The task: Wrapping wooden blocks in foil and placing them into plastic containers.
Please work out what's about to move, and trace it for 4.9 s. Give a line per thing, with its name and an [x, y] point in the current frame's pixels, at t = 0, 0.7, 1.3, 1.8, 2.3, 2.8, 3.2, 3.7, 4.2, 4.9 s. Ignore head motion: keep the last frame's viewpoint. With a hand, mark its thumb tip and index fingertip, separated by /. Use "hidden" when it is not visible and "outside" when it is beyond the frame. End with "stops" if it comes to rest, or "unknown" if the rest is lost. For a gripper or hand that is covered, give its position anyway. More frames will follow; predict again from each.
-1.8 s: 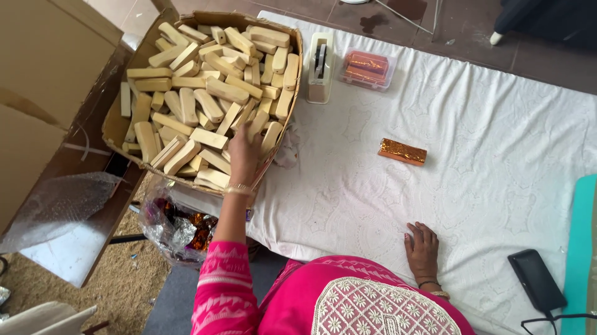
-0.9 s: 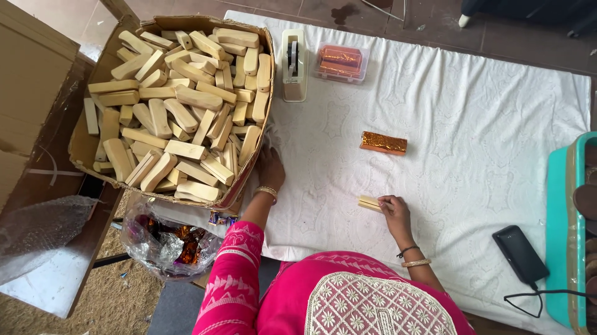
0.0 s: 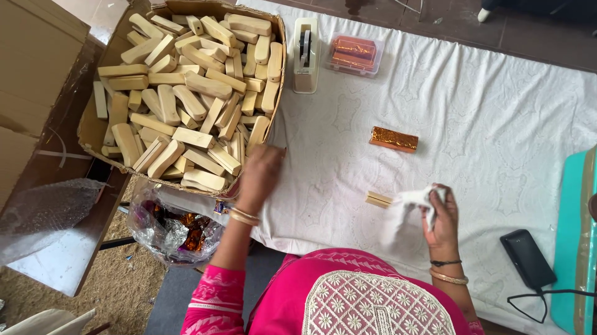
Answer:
grooved wooden block: [379, 199] [379, 199] [379, 199] [379, 199] [379, 199] [379, 199] [379, 199] [387, 205] [382, 214] [381, 188]
grooved wooden block: hidden hidden hidden [232, 128] [347, 176] [396, 195] [390, 182] [378, 176] stops
small white cloth: [410, 207] [397, 198] [417, 233] [399, 193] [420, 199] [411, 193] [375, 219] [396, 207] [387, 221] [406, 199]
left hand: [279, 156]/[283, 154] [248, 153]/[231, 141] [243, 149]/[241, 130] [244, 140]/[231, 125] [355, 186]/[350, 167] [399, 208]/[398, 180] [392, 189]/[390, 171] [375, 177]/[382, 168] [378, 217]/[384, 211] [366, 179]/[369, 162]
right hand: [428, 195]/[430, 186] [385, 208]/[384, 196] [405, 250]/[406, 244] [386, 209]/[386, 194] [425, 201]/[428, 191] [423, 186]/[413, 187] [387, 205]/[377, 194] [389, 215]/[394, 198] [383, 226]/[393, 214] [406, 207]/[414, 193]

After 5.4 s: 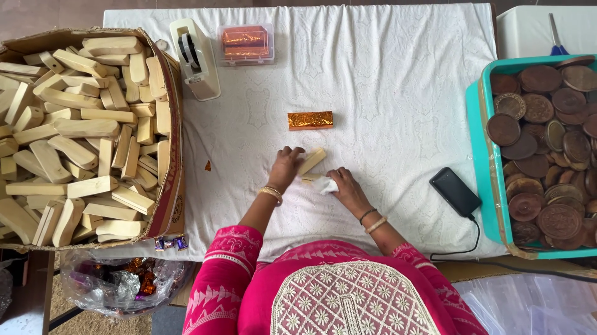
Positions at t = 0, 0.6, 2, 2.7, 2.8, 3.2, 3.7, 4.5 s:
grooved wooden block: [312, 179] [333, 195] [320, 159] [326, 160] [326, 159] [326, 159] [315, 157] [315, 157]
grooved wooden block: [312, 161] [321, 162] [319, 154] [324, 154] [325, 154] [325, 153] [315, 152] [315, 152]
small white cloth: [326, 185] [349, 200] [341, 155] [340, 148] [345, 148] [350, 153] [296, 177] [192, 163]
left hand: [300, 159]/[303, 151] [311, 166]/[313, 159] [313, 164]/[314, 149] [312, 165]/[313, 151] [312, 164]/[313, 152] [312, 165]/[311, 148] [286, 190]/[288, 180] [262, 222]/[259, 204]
right hand: [329, 194]/[328, 176] [349, 208]/[350, 192] [342, 160]/[341, 146] [341, 159]/[336, 143] [345, 156]/[344, 141] [352, 154]/[359, 144] [308, 189]/[307, 187] [335, 239]/[331, 225]

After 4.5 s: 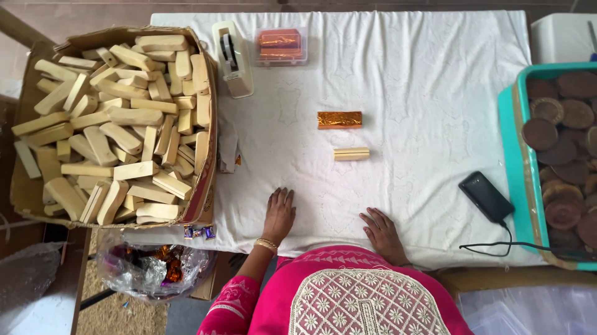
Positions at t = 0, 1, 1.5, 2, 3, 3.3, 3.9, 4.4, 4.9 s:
torn orange foil sheet: hidden hidden hidden [140, 272] [126, 271] [103, 297] [158, 268] [161, 257] [167, 243]
left hand: [293, 208]/[291, 190] [173, 264]/[167, 261] [160, 262]/[156, 261] [183, 264]/[172, 259] [112, 279]/[107, 278] [95, 310]/[76, 307] [188, 267]/[184, 259] [215, 274]/[208, 269] [177, 249]/[168, 247]
right hand: [365, 228]/[362, 215] [355, 224]/[352, 214] [355, 221]/[353, 211] [355, 221]/[353, 211] [354, 219]/[352, 209] [350, 210]/[348, 204] [221, 240]/[202, 219] [175, 234]/[178, 232] [188, 222]/[187, 227]

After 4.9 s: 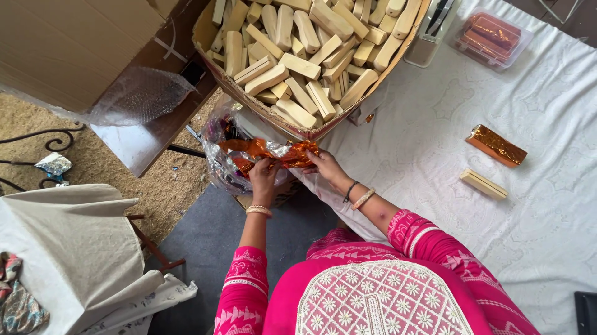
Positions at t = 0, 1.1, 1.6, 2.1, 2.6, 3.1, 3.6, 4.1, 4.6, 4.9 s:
torn orange foil sheet: [278, 154] [419, 191] [479, 194] [502, 212] [458, 212] [471, 198] [390, 182] [271, 148] [268, 156] [276, 161]
left hand: [280, 165]/[275, 158] [280, 181]/[285, 173] [288, 152]/[276, 136] [267, 177]/[259, 169] [278, 188]/[276, 181] [274, 173]/[270, 171] [375, 212]/[373, 181] [269, 175]/[269, 164] [281, 179]/[277, 178] [274, 188]/[269, 183]
right hand: [308, 151]/[301, 154] [443, 206]/[430, 202] [489, 222]/[480, 217] [500, 243]/[494, 239] [453, 243]/[445, 241] [464, 233]/[456, 231] [406, 200]/[398, 198] [397, 213]/[393, 206] stops

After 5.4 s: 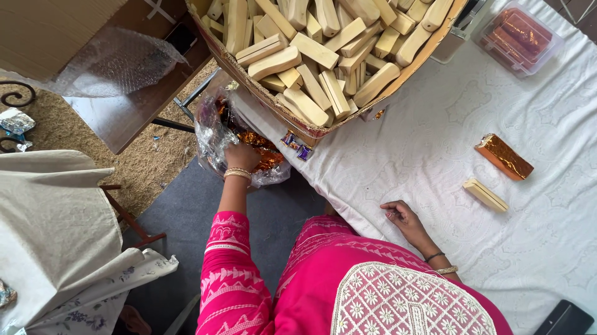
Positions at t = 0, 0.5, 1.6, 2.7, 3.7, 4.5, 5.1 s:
grooved wooden block: [484, 197] [484, 197] [484, 197] [484, 197] [484, 197] [509, 235] [455, 209]
grooved wooden block: [487, 193] [487, 193] [487, 193] [487, 193] [487, 193] [513, 234] [458, 206]
orange and silver foil sheet: hidden hidden [267, 143] [401, 188] [442, 218] [442, 217] [447, 218]
left hand: [260, 153]/[246, 155] [260, 153]/[259, 140] [268, 158]/[268, 150] [374, 169]/[376, 166] [415, 252]/[417, 241] [427, 233]/[455, 223] [430, 232]/[445, 232]
right hand: [386, 215]/[381, 208] [385, 214]/[380, 208] [374, 194]/[367, 191] [444, 201]/[443, 198] [480, 242]/[486, 236] [504, 239]/[526, 235] [460, 221]/[475, 208]

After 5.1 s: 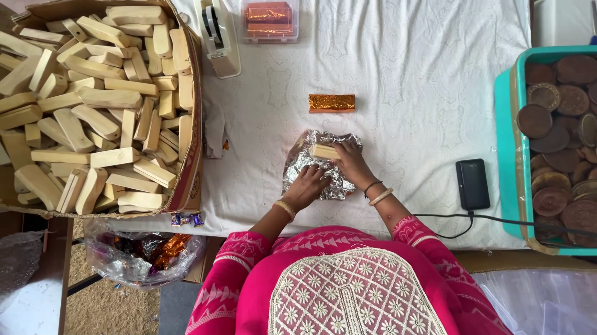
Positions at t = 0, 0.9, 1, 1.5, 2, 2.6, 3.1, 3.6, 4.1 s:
grooved wooden block: [326, 149] [323, 155] [323, 156] [329, 158] [330, 160] hidden hidden hidden hidden
left hand: [321, 186]/[330, 177] [307, 137]/[308, 134] [305, 138]/[306, 135] [306, 149]/[308, 146] [315, 162]/[321, 152] [311, 159]/[314, 151] [301, 162]/[311, 157] [310, 171]/[313, 159] [312, 162]/[307, 152]
right hand: [330, 161]/[330, 144] [330, 169]/[330, 151] [326, 170]/[328, 150] [336, 171]/[334, 145] [340, 171]/[338, 153] [341, 163]/[341, 154] [346, 161]/[343, 160] [334, 146]/[335, 139] [327, 164]/[326, 147]

